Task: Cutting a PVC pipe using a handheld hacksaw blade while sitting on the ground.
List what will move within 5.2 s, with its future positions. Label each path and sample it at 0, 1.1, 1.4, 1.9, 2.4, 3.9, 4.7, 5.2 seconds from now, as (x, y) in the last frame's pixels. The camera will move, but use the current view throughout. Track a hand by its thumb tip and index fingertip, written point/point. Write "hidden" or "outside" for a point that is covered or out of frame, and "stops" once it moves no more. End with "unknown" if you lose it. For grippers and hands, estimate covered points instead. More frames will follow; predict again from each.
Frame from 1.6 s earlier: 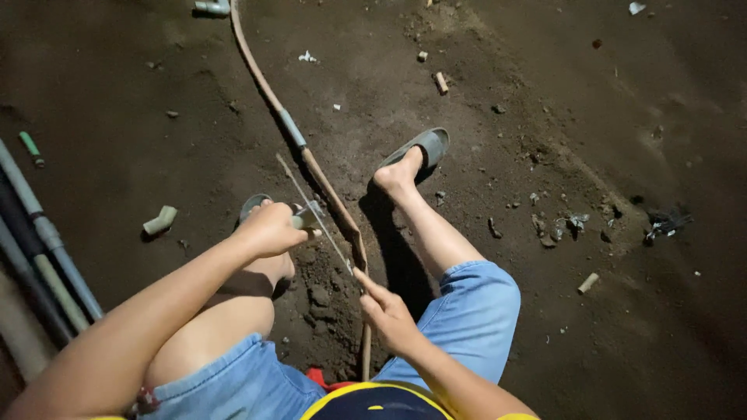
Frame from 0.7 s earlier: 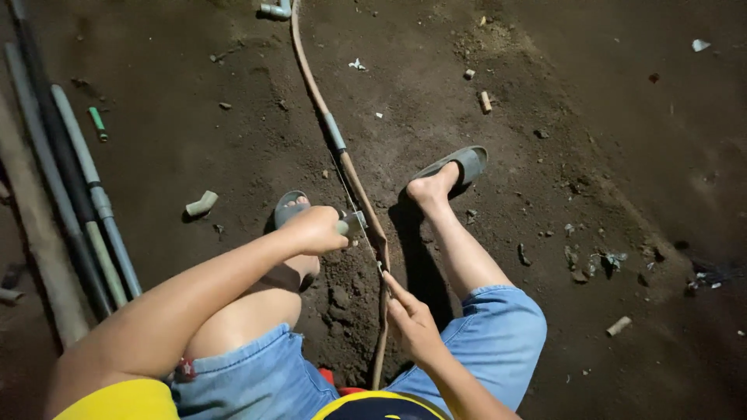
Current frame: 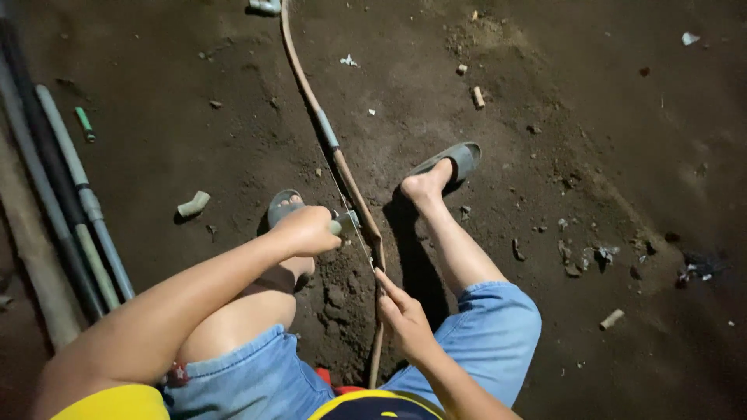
hacksaw blade: (348, 210) (347, 227) (344, 222) (347, 241) (354, 240) (353, 240) stops
right hand: (385, 305)/(376, 277) (382, 318)/(371, 294) (382, 313)/(372, 291) (382, 323)/(368, 307) (378, 317)/(365, 312) (375, 325)/(368, 328) stops

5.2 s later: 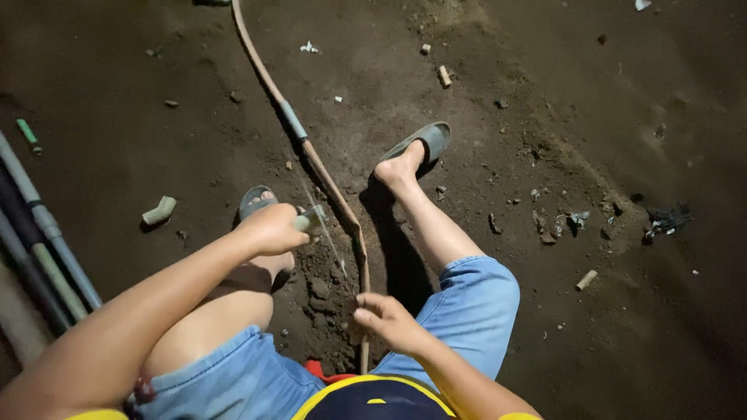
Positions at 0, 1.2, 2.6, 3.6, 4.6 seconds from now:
hacksaw blade: (327, 234) (323, 220) (330, 237) (332, 225) (339, 243)
left hand: (301, 240)/(287, 242) (313, 230)/(291, 231) (310, 243)/(290, 243) stops

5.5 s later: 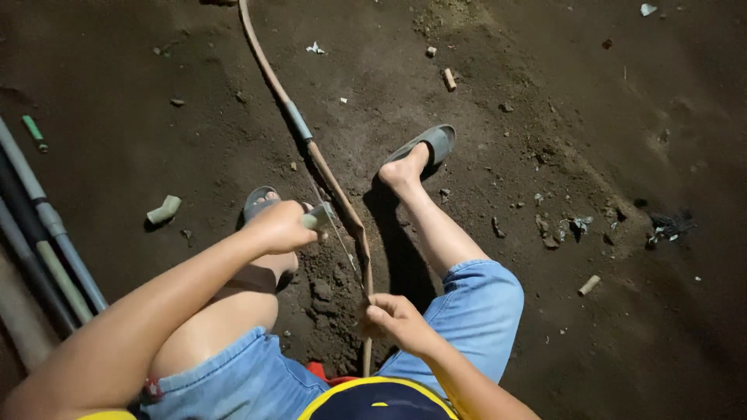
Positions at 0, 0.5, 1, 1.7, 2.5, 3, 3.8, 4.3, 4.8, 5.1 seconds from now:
right hand: (368, 311)/(362, 320) (367, 313)/(362, 323) (364, 314)/(360, 324) (366, 311)/(364, 323) (368, 312)/(363, 321) (365, 312)/(360, 314) (372, 299)/(362, 273) (375, 299)/(363, 272) (375, 313)/(364, 287) (374, 319)/(364, 291)

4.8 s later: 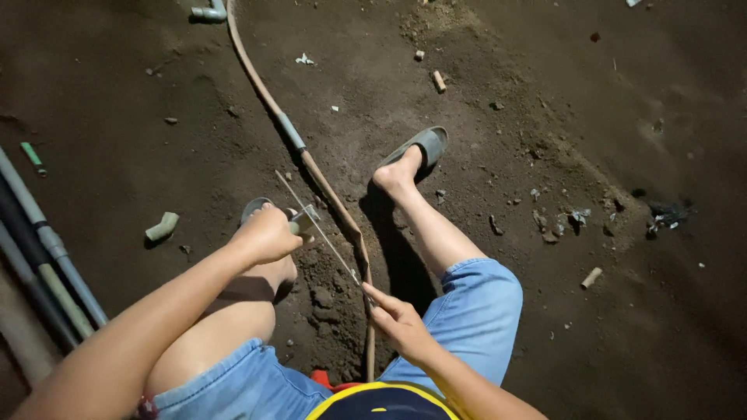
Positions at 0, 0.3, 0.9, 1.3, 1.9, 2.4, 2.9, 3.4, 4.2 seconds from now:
right hand: (373, 309)/(361, 284) (372, 314)/(361, 287) (365, 311)/(352, 301) (364, 312)/(353, 310) (364, 318)/(357, 321) (357, 314)/(352, 318) (362, 318)/(357, 315) (363, 320)/(362, 326) (363, 317)/(360, 323)

